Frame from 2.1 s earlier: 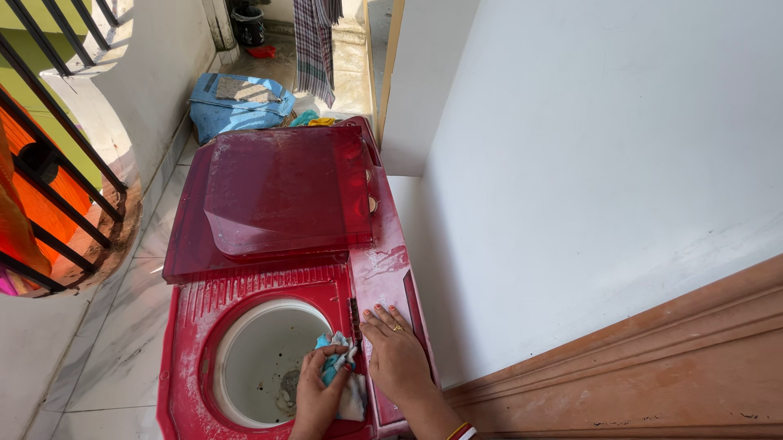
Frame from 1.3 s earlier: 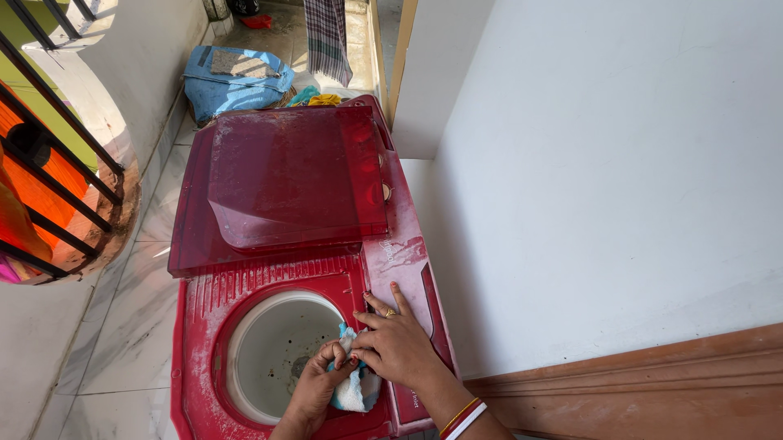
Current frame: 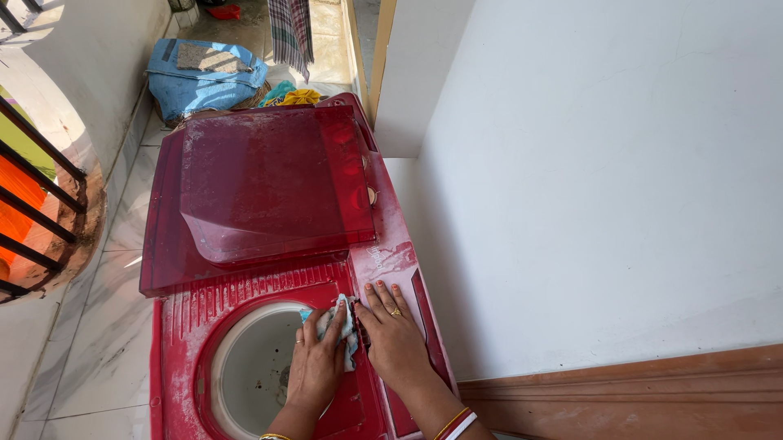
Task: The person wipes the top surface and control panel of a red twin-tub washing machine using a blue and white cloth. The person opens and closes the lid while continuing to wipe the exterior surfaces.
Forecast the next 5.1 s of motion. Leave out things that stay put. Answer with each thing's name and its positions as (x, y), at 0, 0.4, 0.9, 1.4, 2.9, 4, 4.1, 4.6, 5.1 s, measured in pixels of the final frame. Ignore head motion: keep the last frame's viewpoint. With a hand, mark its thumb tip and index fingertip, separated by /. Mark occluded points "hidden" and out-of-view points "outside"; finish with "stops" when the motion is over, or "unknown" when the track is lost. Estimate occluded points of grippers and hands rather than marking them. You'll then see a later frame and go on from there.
blue and white cloth: (335, 326) (343, 344) (339, 334) (322, 289) (291, 284) (265, 287) (265, 288) (181, 330) (193, 323)
left hand: (342, 344)/(344, 302) (346, 355)/(343, 318) (345, 354)/(347, 315) (339, 305)/(336, 273) (281, 308)/(303, 280) (272, 311)/(280, 279) (263, 306)/(279, 276) (203, 355)/(197, 320) (208, 350)/(212, 316)
right hand: (373, 325)/(359, 303) (360, 324)/(346, 314) (364, 322)/(357, 321) (368, 315)/(358, 293) (364, 307)/(359, 303) (341, 342)/(325, 302) (339, 342)/(325, 303) (330, 330)/(326, 298) (293, 392)/(299, 378)

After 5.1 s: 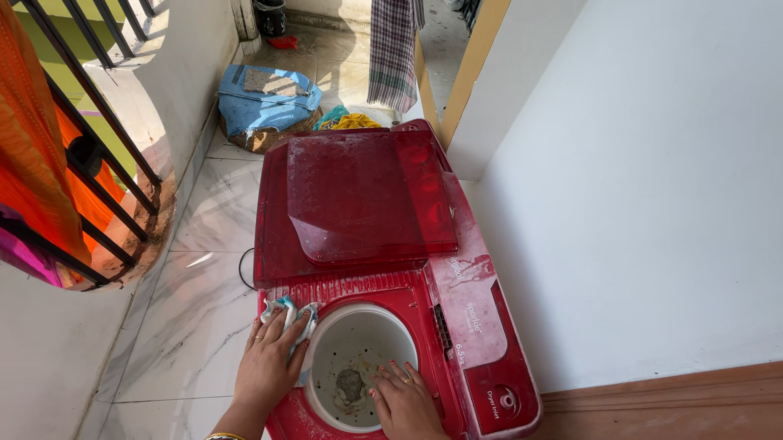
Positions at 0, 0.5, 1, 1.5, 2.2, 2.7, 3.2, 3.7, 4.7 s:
blue and white cloth: (290, 319) (309, 356) outside outside (399, 366) (408, 329) (411, 346) (413, 404) (324, 411)
left hand: (303, 345)/(305, 314) (320, 380)/(325, 352) (391, 414)/(391, 407) (382, 421)/(380, 418) (403, 361)/(401, 353) (421, 352)/(413, 332) (431, 381)/(425, 356) (421, 435)/(418, 397) outside/(325, 409)
right hand: (374, 390)/(375, 379) (372, 390)/(385, 411) (388, 378)/(386, 392) (402, 371)/(388, 369) (412, 374)/(410, 346) (423, 363)/(423, 342) (442, 373)/(438, 357) (436, 388)/(437, 368) outside/(350, 421)

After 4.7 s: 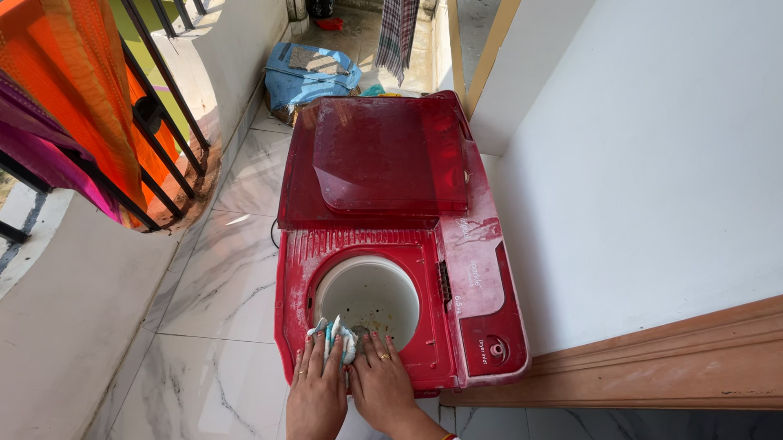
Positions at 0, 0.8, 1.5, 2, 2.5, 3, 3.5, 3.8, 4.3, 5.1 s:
blue and white cloth: (334, 339) (306, 329) (293, 255) (301, 243) (339, 251) (341, 240) (309, 258) (341, 242) (334, 241) (401, 245)
left hand: (341, 369)/(335, 336) (311, 354)/(310, 323) (309, 278)/(310, 261) (319, 263)/(315, 239) (323, 248)/(334, 244) (316, 248)/(307, 227) (287, 234)/(277, 216) (288, 236)/(288, 220) (318, 253)/(317, 234) (329, 259)/(323, 243)
right hand: (350, 368)/(356, 351) (331, 348)/(343, 364) (330, 355)/(337, 360) (329, 360)/(336, 358) (327, 268)/(338, 235) (336, 262)/(330, 233) (313, 282)/(293, 258) (343, 263)/(333, 235) (341, 263)/(328, 237) (410, 259)/(402, 240)

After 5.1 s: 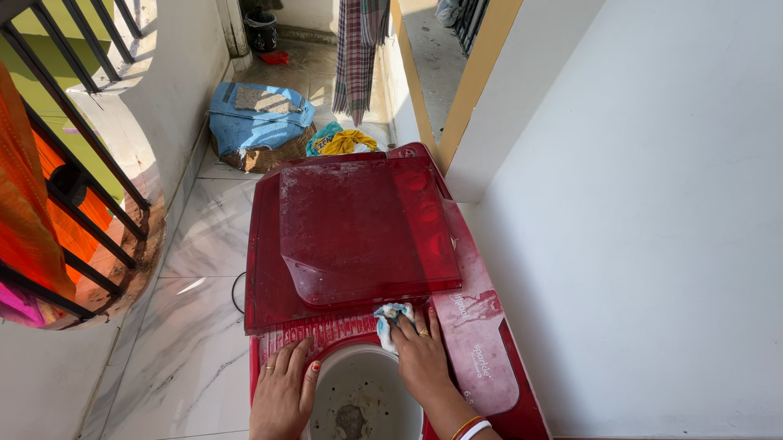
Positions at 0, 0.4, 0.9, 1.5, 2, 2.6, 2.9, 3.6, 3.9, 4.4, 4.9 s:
blue and white cloth: (394, 325) (415, 317) (372, 322) (307, 343) (293, 407) (335, 395) (335, 435) (362, 386) (371, 370) (389, 383) (410, 397)
left hand: (314, 362)/(304, 339) (319, 367)/(306, 344) (313, 365)/(301, 343) (269, 383)/(250, 351) (232, 383)/(234, 350) (314, 413)/(306, 377) (314, 390)/(309, 357) (300, 386)/(297, 355) (320, 416)/(335, 378) (319, 403)/(324, 358) (326, 405)/(327, 368)
right hand: (406, 341)/(394, 318) (415, 344)/(415, 319) (370, 340)/(370, 320) (302, 371)/(294, 334) outside/(270, 427) (314, 402)/(304, 393) (323, 390)/(303, 419) (292, 395)/(278, 412) (388, 358)/(374, 341) (350, 373)/(330, 378) (382, 368)/(363, 382)

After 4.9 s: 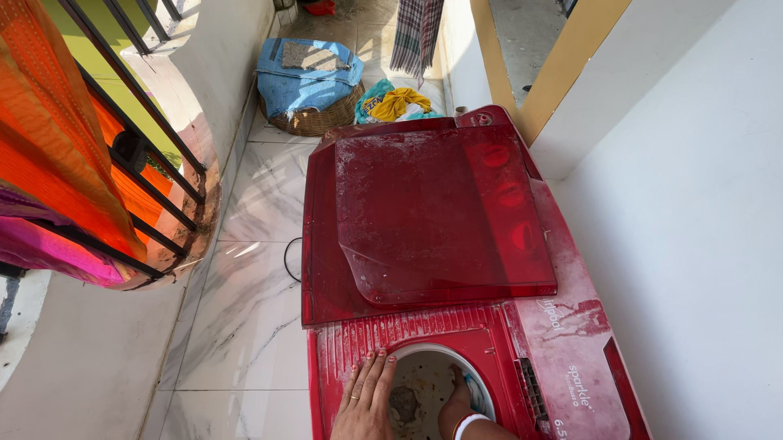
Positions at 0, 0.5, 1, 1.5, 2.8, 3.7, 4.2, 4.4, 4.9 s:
blue and white cloth: (472, 391) (430, 419) (516, 323) (565, 338) outside outside outside outside outside
translucent red spin-tub lid: (440, 214) (440, 214) (429, 220) (445, 222) (416, 382) (422, 421) (431, 421) (419, 417) (412, 412)
left hand: (386, 395)/(386, 357) (390, 376)/(392, 339) (373, 248)/(321, 242) (379, 244)/(354, 248) (335, 421)/(328, 396) outside outside (343, 436)/(290, 406) (333, 393)/(297, 367)
right hand: (441, 358)/(420, 369) (433, 353)/(418, 377) (504, 270)/(473, 291) (512, 276)/(499, 287) outside outside outside outside (529, 412)/(539, 392)

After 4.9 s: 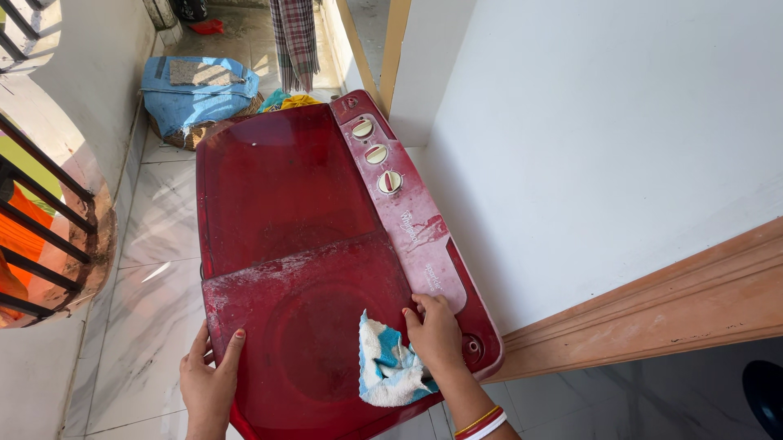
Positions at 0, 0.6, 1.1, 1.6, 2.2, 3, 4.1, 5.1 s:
blue and white cloth: (389, 364) (389, 364) (389, 364) (389, 364) (389, 364) (389, 364) (389, 364) (347, 345)
left hand: (242, 336)/(208, 325) (232, 333)/(206, 321) (232, 335)/(210, 326) (254, 324)/(201, 309) (251, 331)/(207, 316) (380, 257)/(371, 230) (397, 252)/(376, 223) (402, 335)/(397, 292)
right hand: (405, 312)/(415, 298) (406, 313)/(416, 302) (403, 324)/(413, 301) (404, 322)/(416, 303) (404, 313)/(413, 300) (409, 317)/(419, 300) (409, 305)/(409, 287) (435, 297)/(410, 276)

